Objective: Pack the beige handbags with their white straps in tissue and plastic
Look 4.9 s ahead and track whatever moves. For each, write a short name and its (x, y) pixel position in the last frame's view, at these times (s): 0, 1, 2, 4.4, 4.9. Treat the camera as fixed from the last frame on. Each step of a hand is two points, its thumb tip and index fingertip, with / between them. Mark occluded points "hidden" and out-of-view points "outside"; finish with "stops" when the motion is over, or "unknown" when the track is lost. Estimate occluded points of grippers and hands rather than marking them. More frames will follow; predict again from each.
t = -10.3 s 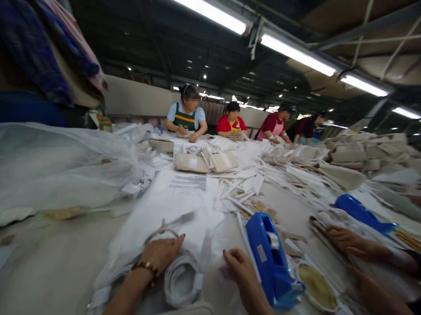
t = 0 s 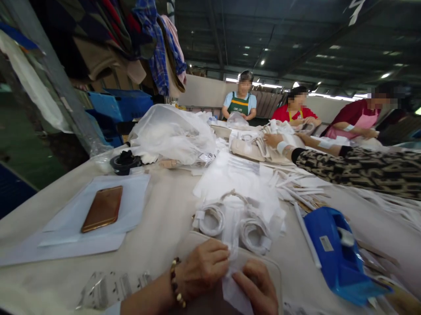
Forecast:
white tissue paper strip: (234, 276) (223, 300) outside outside outside
beige handbag with coiled white straps: (234, 271) (232, 290) (231, 297) stops
right hand: (241, 278)/(233, 277) (235, 302)/(224, 292) outside outside unknown

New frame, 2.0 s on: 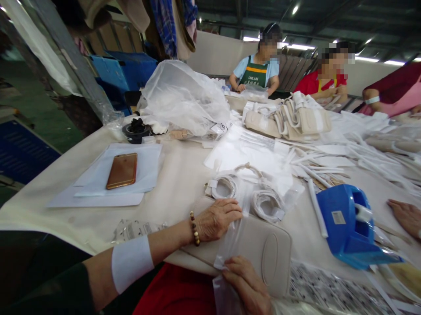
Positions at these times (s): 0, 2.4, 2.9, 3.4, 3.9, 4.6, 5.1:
white tissue paper strip: (227, 262) (211, 300) (212, 289) (216, 284) (233, 251) stops
left hand: (230, 223)/(244, 218) (226, 270)/(243, 227) (226, 271)/(243, 227) (226, 265)/(243, 226) (224, 253)/(237, 234) (224, 242)/(235, 240) (223, 248)/(234, 242)
right hand: (232, 282)/(224, 277) outside/(223, 297) unknown

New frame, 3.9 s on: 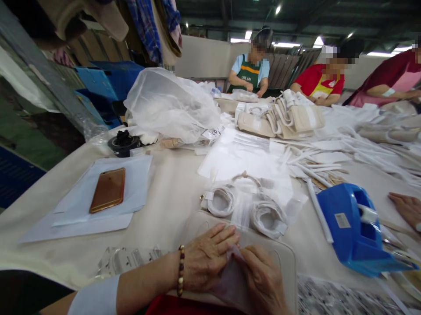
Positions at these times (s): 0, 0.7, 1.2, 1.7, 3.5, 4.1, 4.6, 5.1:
white tissue paper strip: (232, 273) (234, 267) (232, 269) (234, 274) outside outside (230, 270) (234, 270)
beige handbag with coiled white straps: (240, 261) (240, 260) (239, 263) (238, 267) (238, 271) (238, 273) (239, 263) (238, 261)
left hand: (223, 276)/(236, 252) (222, 266)/(234, 262) (221, 270)/(233, 261) (221, 270)/(231, 265) (223, 294)/(239, 240) (222, 292)/(239, 240) (227, 280)/(236, 253) (224, 276)/(233, 264)
right hand: (243, 255)/(235, 259) (240, 253)/(239, 264) (240, 246)/(243, 260) (243, 247)/(243, 259) unknown

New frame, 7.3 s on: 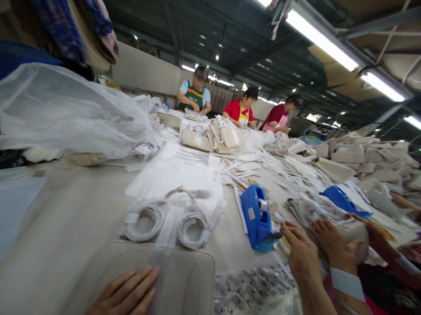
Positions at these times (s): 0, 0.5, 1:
white tissue paper strip: hidden (164, 264) (155, 283)
piece of clear tape: (277, 233) (276, 255) hidden
right hand: (282, 228)/(279, 231) (274, 258)/(273, 263) unknown

